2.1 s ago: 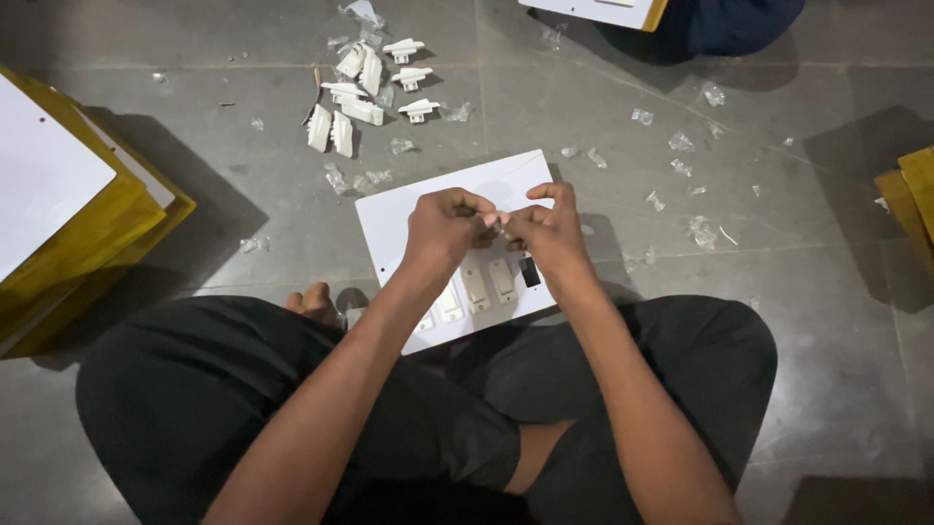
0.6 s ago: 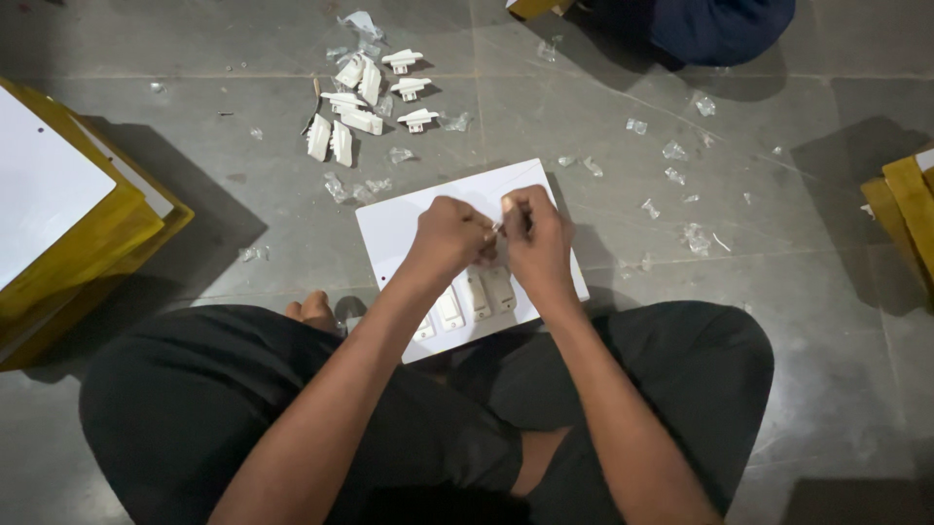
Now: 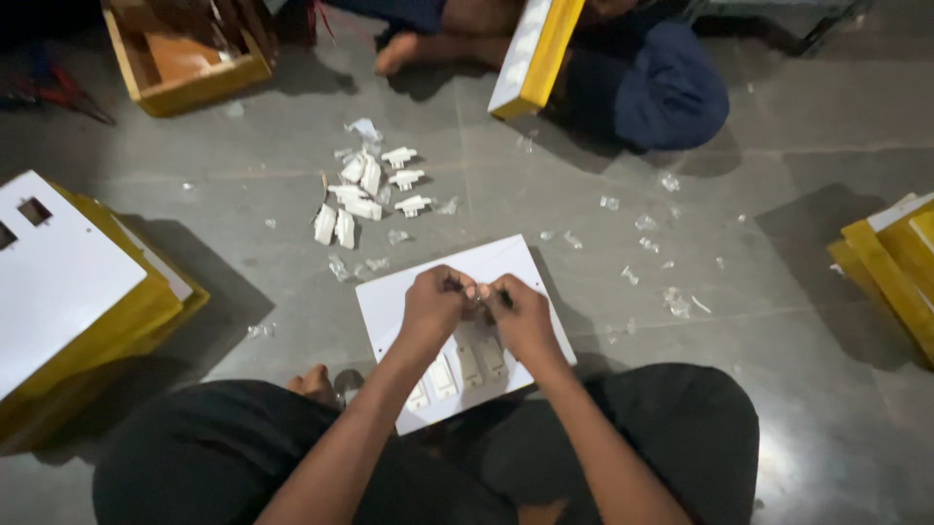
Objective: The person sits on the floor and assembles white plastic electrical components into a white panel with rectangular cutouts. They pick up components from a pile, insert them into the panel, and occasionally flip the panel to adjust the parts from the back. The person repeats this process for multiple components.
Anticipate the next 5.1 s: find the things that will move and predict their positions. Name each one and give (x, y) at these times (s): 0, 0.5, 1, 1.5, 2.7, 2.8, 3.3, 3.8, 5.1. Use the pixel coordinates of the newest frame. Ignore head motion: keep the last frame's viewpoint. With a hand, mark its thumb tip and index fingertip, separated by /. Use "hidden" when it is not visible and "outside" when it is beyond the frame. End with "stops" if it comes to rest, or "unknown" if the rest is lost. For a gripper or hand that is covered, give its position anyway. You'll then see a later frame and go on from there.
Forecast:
small clear plastic packet: (479, 296) (484, 295) (481, 301) (476, 293) (482, 271) (481, 270) (477, 276) stops
left hand: (473, 290)/(470, 293) (481, 298)/(476, 310) (493, 305)/(485, 315) (478, 294)/(473, 304) (471, 269)/(475, 271) (470, 269)/(473, 269) (469, 272)/(467, 273) (466, 285)/(465, 281) (478, 275)/(462, 285)
right hand: (482, 290)/(488, 300) (487, 285)/(499, 292) (512, 267)/(522, 279) (480, 284)/(488, 290) (489, 275)/(490, 270) (488, 275)/(490, 272) (483, 280)/(486, 276) stops

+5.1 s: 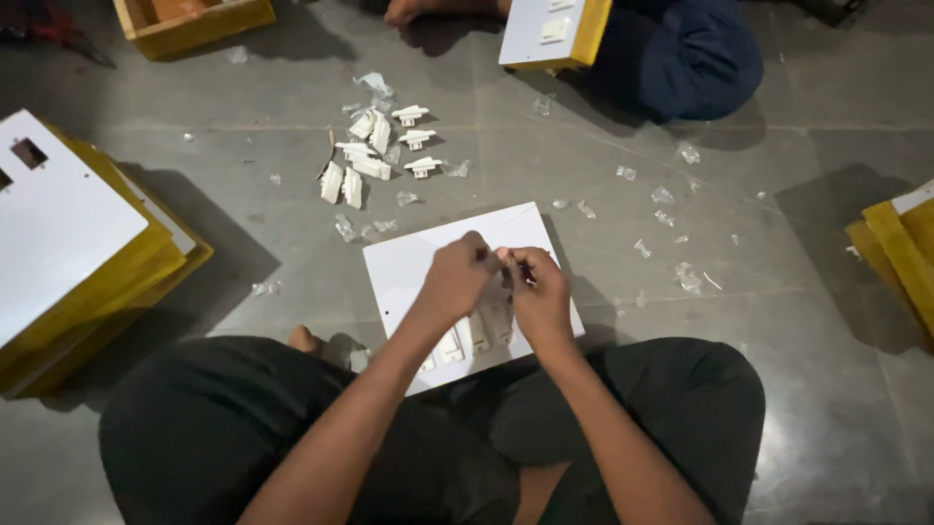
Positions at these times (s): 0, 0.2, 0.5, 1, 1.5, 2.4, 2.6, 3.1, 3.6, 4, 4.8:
left hand: (496, 250)/(478, 260) (502, 256)/(488, 263) (470, 263)/(459, 254) (447, 273)/(448, 255) (477, 272)/(480, 271) (477, 271)/(482, 269) (473, 278)/(475, 276) (483, 316)/(475, 296) (472, 283)/(467, 284) (412, 255)/(410, 246) (463, 274)/(456, 271)
right hand: (504, 257)/(503, 254) (506, 258)/(502, 258) (518, 251)/(520, 249) (494, 268)/(494, 267) (498, 262)/(493, 273) (506, 271)/(506, 263) (511, 283)/(511, 278) (512, 306)/(501, 301) (500, 292)/(504, 287) (509, 266)/(518, 270) (496, 290)/(482, 268)

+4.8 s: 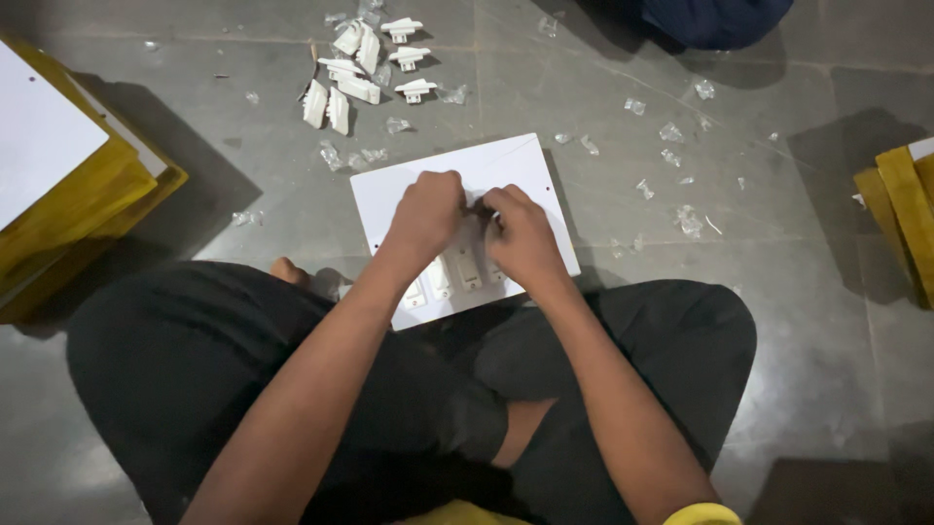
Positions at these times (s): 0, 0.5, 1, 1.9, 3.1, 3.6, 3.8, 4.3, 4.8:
left hand: (459, 203)/(451, 200) (472, 222)/(472, 212) (478, 270)/(488, 232) (477, 272)/(489, 233) (461, 222)/(470, 207) (392, 200)/(392, 195) (394, 196)/(398, 195) (407, 208)/(401, 194) (389, 190)/(388, 177)
right hand: (495, 222)/(482, 197) (506, 231)/(493, 211) (509, 270)/(506, 258) (514, 269)/(512, 263) (501, 271)/(514, 259) (490, 276)/(517, 260) (489, 275)/(514, 247) (494, 272)/(515, 221) (471, 225)/(468, 214)

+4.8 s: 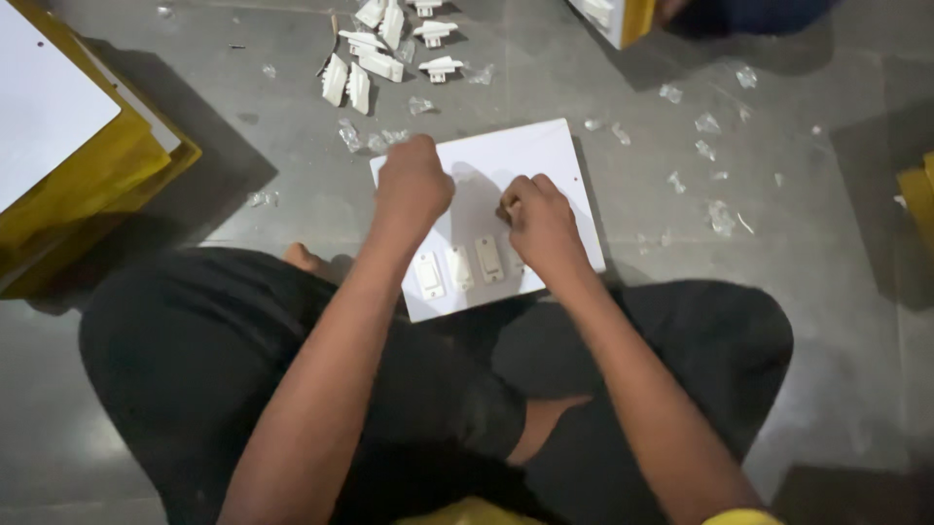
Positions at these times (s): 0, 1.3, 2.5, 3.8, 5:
white switch panel with yellow wooden frame: (486, 219) (509, 226) (487, 209) (598, 149) (592, 175)
left hand: (428, 173)/(427, 159) (445, 141)/(438, 116) (528, 276)/(535, 237) (640, 216)/(622, 126) (668, 240)/(654, 155)
right hand: (514, 212)/(512, 201) (627, 188)/(626, 191) (615, 198)/(622, 193) (577, 191)/(559, 157) (618, 198)/(600, 171)

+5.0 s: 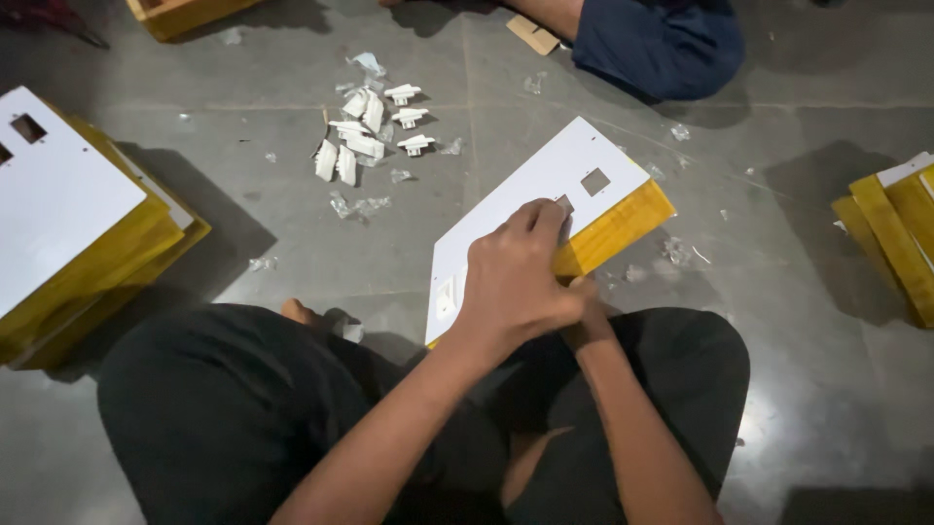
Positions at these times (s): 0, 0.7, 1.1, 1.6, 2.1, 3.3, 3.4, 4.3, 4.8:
white switch panel with yellow wooden frame: (537, 233) (533, 229) (529, 235) (537, 214) (491, 186) (496, 239) stops
left hand: (583, 279)/(561, 213) (567, 264)/(547, 205) (567, 265)/(545, 198) (558, 253)/(539, 181) (503, 202)/(470, 153) (449, 202)/(440, 199) (452, 204)/(442, 201) (453, 204)/(441, 209) (455, 205)/(442, 209)
right hand: (569, 251)/(555, 230) (553, 255)/(551, 226) (553, 262)/(552, 239) (549, 273)/(542, 257) (572, 246)/(561, 236) (501, 239)/(498, 236) (490, 232)/(491, 226) (470, 225)/(471, 211) (468, 227)/(467, 216)

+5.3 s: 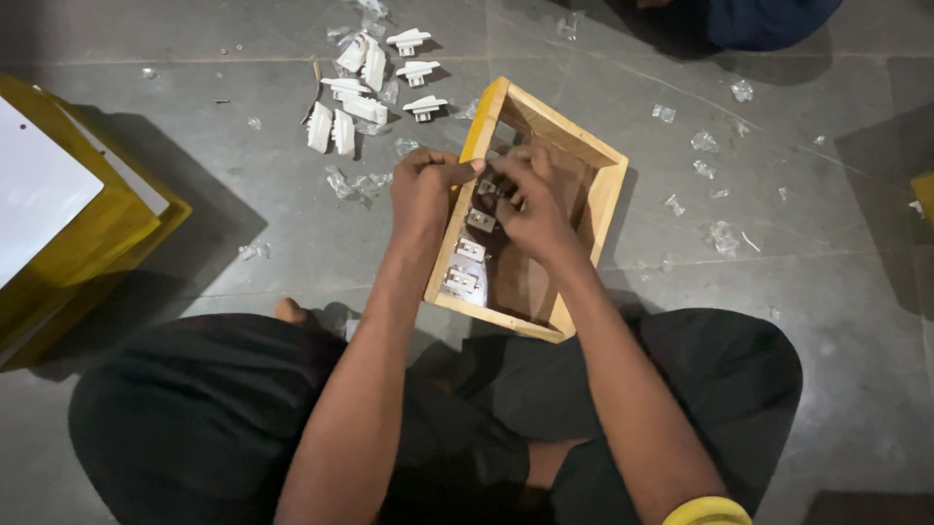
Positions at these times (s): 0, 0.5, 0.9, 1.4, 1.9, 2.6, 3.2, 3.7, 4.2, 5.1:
white switch panel with yellow wooden frame: (527, 211) (524, 213) (525, 209) (526, 210) (535, 194) (547, 244) (504, 225) (493, 210) stops
white plastic switch: (425, 106) (425, 106) (425, 106) (425, 106) (425, 106) (425, 106) (410, 103) (561, 209) (556, 250) (545, 251)
left hand: (475, 166)/(458, 168) (477, 165)/(460, 167) (476, 161)/(458, 163) (479, 164)/(459, 163) (542, 210)/(514, 155) (599, 353)/(616, 345) (542, 311)/(551, 286) (533, 299)/(553, 261) (470, 255)/(465, 207) (379, 108)/(375, 93)
right hand: (503, 205)/(493, 169) (506, 203)/(492, 163) (504, 199)/(494, 161) (500, 200)/(497, 165) (704, 123)/(644, 142) (645, 177)/(624, 134) (428, 111)/(414, 78) (568, 216)/(549, 191) (587, 263)/(564, 228) (544, 209)/(545, 200)

